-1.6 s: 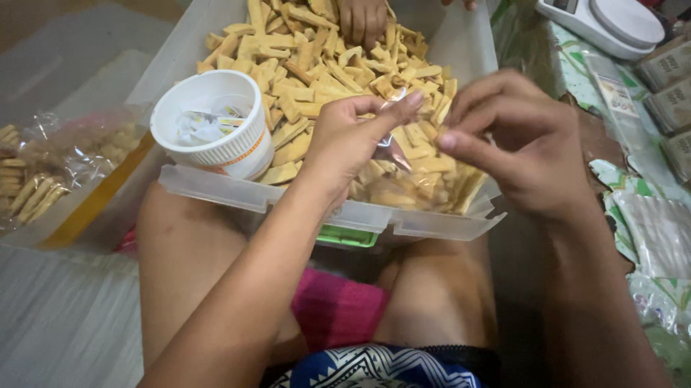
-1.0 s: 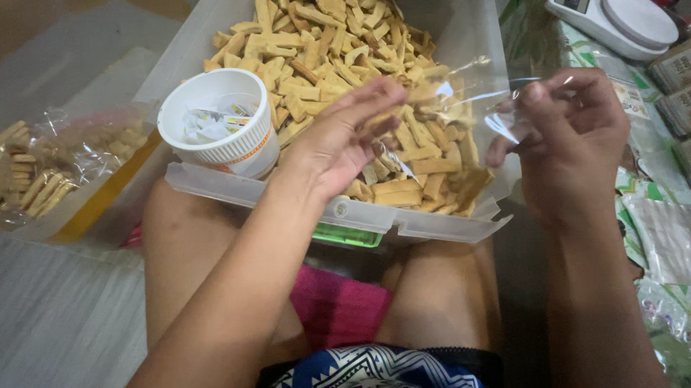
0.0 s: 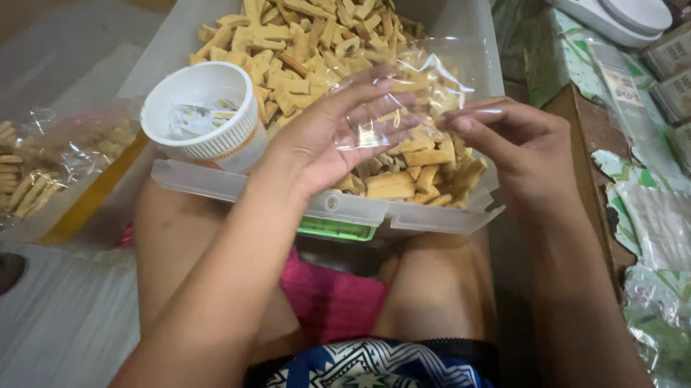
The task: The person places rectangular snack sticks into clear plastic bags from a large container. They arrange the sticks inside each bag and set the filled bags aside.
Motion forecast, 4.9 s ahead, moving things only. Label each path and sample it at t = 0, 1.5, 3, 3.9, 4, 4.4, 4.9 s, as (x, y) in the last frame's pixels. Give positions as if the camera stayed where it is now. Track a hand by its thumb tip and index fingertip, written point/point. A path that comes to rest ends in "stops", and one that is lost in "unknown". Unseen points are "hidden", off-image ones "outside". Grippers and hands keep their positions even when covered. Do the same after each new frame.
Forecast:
clear plastic bag: (405, 97) (397, 112) (399, 94) (400, 87) (401, 84) (391, 79) (377, 87)
rectangular snack stick: hidden (396, 190) (475, 102) (444, 101) (445, 92) (396, 91) (377, 116)
left hand: (381, 91)/(387, 84) (369, 105)/(372, 108) (352, 82)/(363, 92) (355, 88)/(363, 87) (358, 93)/(366, 88) (363, 100)/(368, 89) (360, 104)/(368, 88)
right hand: (464, 126)/(460, 119) (402, 197)/(402, 195) (506, 109)/(487, 101) (468, 117)/(466, 91) (466, 117)/(471, 89) (426, 113)/(418, 88) (399, 126)/(393, 99)

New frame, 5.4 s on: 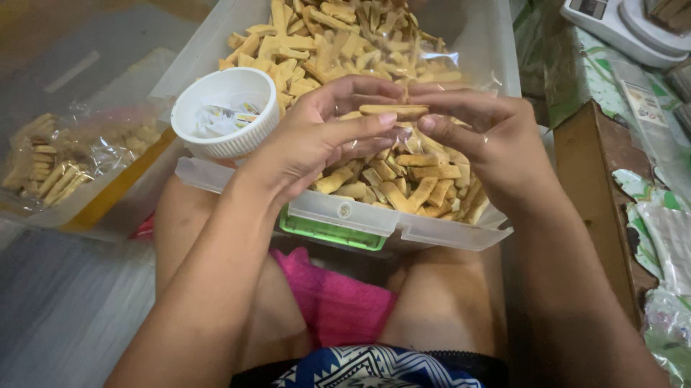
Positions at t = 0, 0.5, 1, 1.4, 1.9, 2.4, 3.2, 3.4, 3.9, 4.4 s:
clear plastic bag: (410, 97) (409, 99) (408, 113) (402, 92) (392, 83) (405, 85) (412, 104) (409, 102) (411, 110) (403, 84)
rectangular snack stick: (393, 111) (393, 120) (396, 144) (374, 130) (380, 118) (385, 122) (393, 141) (391, 141) (390, 152) (382, 131)
rectangular snack stick: hidden hidden hidden (426, 191) (417, 178) (489, 79) (460, 78) (425, 105) (401, 131) (383, 110)
left hand: (385, 115)/(396, 91) (382, 109)/(394, 88) (385, 127)/(396, 107) (383, 112)/(389, 99) (379, 102)/(384, 86) (380, 108)/(391, 89) (391, 127)/(404, 103) (390, 126)/(402, 105) (389, 132)/(404, 113) (387, 113)/(399, 90)
right hand: (420, 127)/(415, 106) (418, 131)/(412, 108) (415, 158)/(404, 133) (497, 92)/(490, 79) (427, 198)/(436, 188) (515, 100)/(515, 83) (499, 90)/(476, 71) (457, 132)/(455, 103) (416, 156)/(405, 132) (468, 102)/(452, 69)

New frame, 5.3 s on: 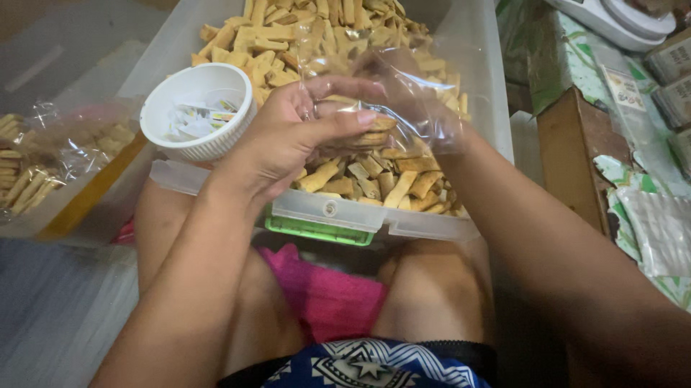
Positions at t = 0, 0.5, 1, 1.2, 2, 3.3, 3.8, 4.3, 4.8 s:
clear plastic bag: (378, 86) (366, 80) (381, 90) (373, 86) (360, 86) (378, 85) (392, 85) (400, 94) (391, 87)
rectangular snack stick: (365, 138) (347, 130) (360, 141) (360, 139) (357, 135) (360, 136) stops
rectangular snack stick: (367, 120) (341, 112) (356, 126) (355, 123) (352, 120) (365, 124) (365, 126) (372, 132) (367, 128)
rectangular snack stick: hidden (444, 88) (473, 93) (450, 85) (435, 110) (466, 88) (525, 68) (469, 79) (511, 62)
left hand: (366, 121)/(376, 92) (352, 108)/(362, 84) (362, 120)/(373, 92) (359, 118)/(372, 90) (354, 116)/(370, 81) (363, 118)/(377, 89) (361, 122)/(377, 90) (364, 128)/(380, 94) (363, 120)/(377, 90)
right hand: (355, 69)/(353, 63) (475, 84)/(471, 72) (488, 107)/(492, 72) (473, 98)/(478, 71) (443, 118)/(444, 100) (496, 86)/(477, 91) (559, 63)/(552, 61) (501, 79)/(494, 73) (539, 76)/(539, 67)

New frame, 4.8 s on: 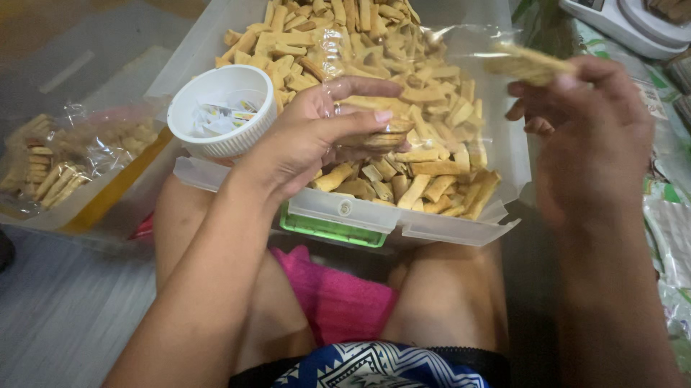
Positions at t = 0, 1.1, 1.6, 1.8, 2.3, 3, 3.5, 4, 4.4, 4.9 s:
clear plastic bag: (410, 88) (425, 97) (394, 76) (394, 74) (404, 84) (404, 94) (390, 91) (403, 101) (408, 103) (392, 77)
rectangular snack stick: (380, 140) (384, 145) (367, 129) (367, 128) (377, 132) (371, 138) (364, 131) (378, 145) (379, 149) (366, 126)
rectangular snack stick: (389, 126) (394, 133) (377, 111) (376, 110) (385, 117) (382, 123) (374, 115) (388, 131) (392, 133) (377, 109)
rectangular snack stick: (531, 65) (512, 104) (553, 75) (574, 51) (520, 67) (515, 111) (530, 121) (515, 145) (504, 143) (494, 141)
left hand: (383, 120)/(396, 91) (389, 127)/(404, 98) (372, 108)/(381, 87) (371, 105)/(381, 83) (375, 109)/(392, 82) (379, 115)/(388, 96) (374, 111)/(374, 99) (385, 127)/(391, 103) (384, 130)/(399, 101) (368, 106)/(381, 82)
right hand: (559, 79)/(560, 69) (537, 97)/(541, 89) (576, 79)/(573, 75) (599, 64)/(600, 49) (546, 63)/(542, 54) (461, 100)/(467, 99) (471, 93)/(475, 93) (516, 86)/(469, 77) (534, 116)/(489, 73) (497, 130)/(483, 112)

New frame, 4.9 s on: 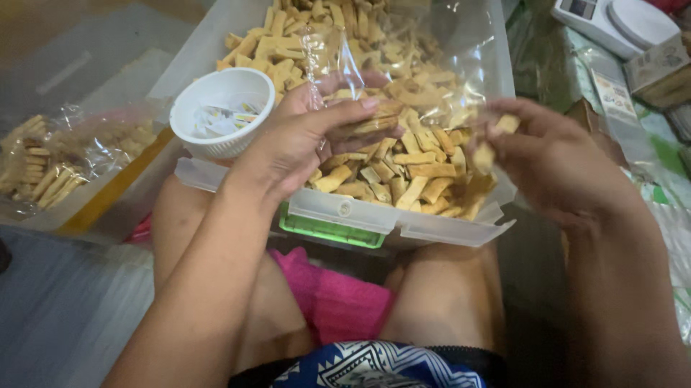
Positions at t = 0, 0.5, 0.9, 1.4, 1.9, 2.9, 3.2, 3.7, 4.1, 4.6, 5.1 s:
clear plastic bag: (394, 78) (398, 80) (411, 89) (424, 115) (412, 119) (405, 122) (397, 121) (396, 122) (399, 120) (395, 118) (403, 115)
rectangular snack stick: (367, 126) (370, 128) (379, 136) (383, 158) (380, 163) (360, 166) (352, 166) stops
rectangular snack stick: (378, 109) (380, 111) (389, 120) (395, 143) (392, 150) (370, 153) (361, 152) stops
rectangular snack stick: (493, 142) (550, 43) (475, 68) (420, 87) (393, 86) (389, 82) (382, 81) (385, 86) (385, 81) (379, 75) (383, 80)
left hand: (370, 106)/(383, 83) (372, 107)/(387, 82) (380, 111)/(395, 92) (389, 130)/(400, 103) (391, 140)/(401, 99) (372, 83)/(394, 98) (370, 79)/(389, 89) (368, 79)/(391, 99) (373, 87)/(391, 104) (362, 78)/(383, 91) (368, 87)/(385, 93)
right hand: (497, 132)/(484, 113) (586, 46)/(570, 34) (494, 88)/(506, 63) (446, 103)/(452, 76) (418, 110)/(431, 84) (409, 111)/(433, 85) (402, 118)/(419, 91) (405, 112)/(426, 89) (416, 113)/(432, 97) (429, 115)/(442, 95) (412, 115)/(428, 99)

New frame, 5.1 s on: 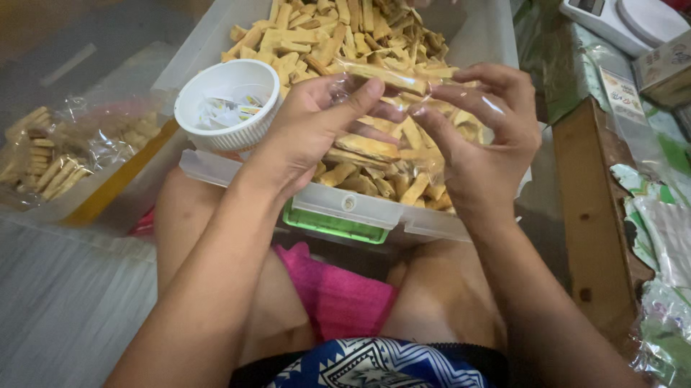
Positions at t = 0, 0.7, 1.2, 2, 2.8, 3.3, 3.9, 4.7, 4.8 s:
clear plastic bag: (408, 113) (404, 116) (400, 115) (399, 106) (401, 112) (404, 112) (405, 116) (398, 127) (400, 126)
rectangular snack stick: (358, 160) (355, 153) (351, 159) (347, 148) (353, 151) (355, 152) (357, 153) (353, 161) (355, 160)
rectangular snack stick: (367, 147) (362, 140) (359, 146) (351, 135) (357, 138) (361, 138) (362, 139) (362, 150) (362, 149)
rectangular snack stick: (389, 78) (379, 71) (376, 77) (370, 60) (375, 63) (380, 65) (381, 66) (385, 86) (389, 86)
rectangular snack stick: hidden hidden hidden (420, 186) (480, 175) (515, 108) (460, 101) (368, 135) (368, 133)
left hand: (374, 84)/(390, 91) (360, 67)/(380, 87) (359, 67)/(382, 85) (349, 57)/(375, 77) (356, 60)/(380, 76) (356, 59)/(381, 77) (361, 62)/(384, 80) (372, 75)/(385, 98) (374, 77)/(386, 96)
right hand: (416, 113)/(434, 98) (491, 99)/(488, 94) (395, 89)/(387, 69) (407, 201)/(407, 190) (478, 132)/(466, 127) (517, 121)/(517, 93) (485, 126)/(496, 104) (398, 173)/(394, 134) (392, 169)/(392, 135)

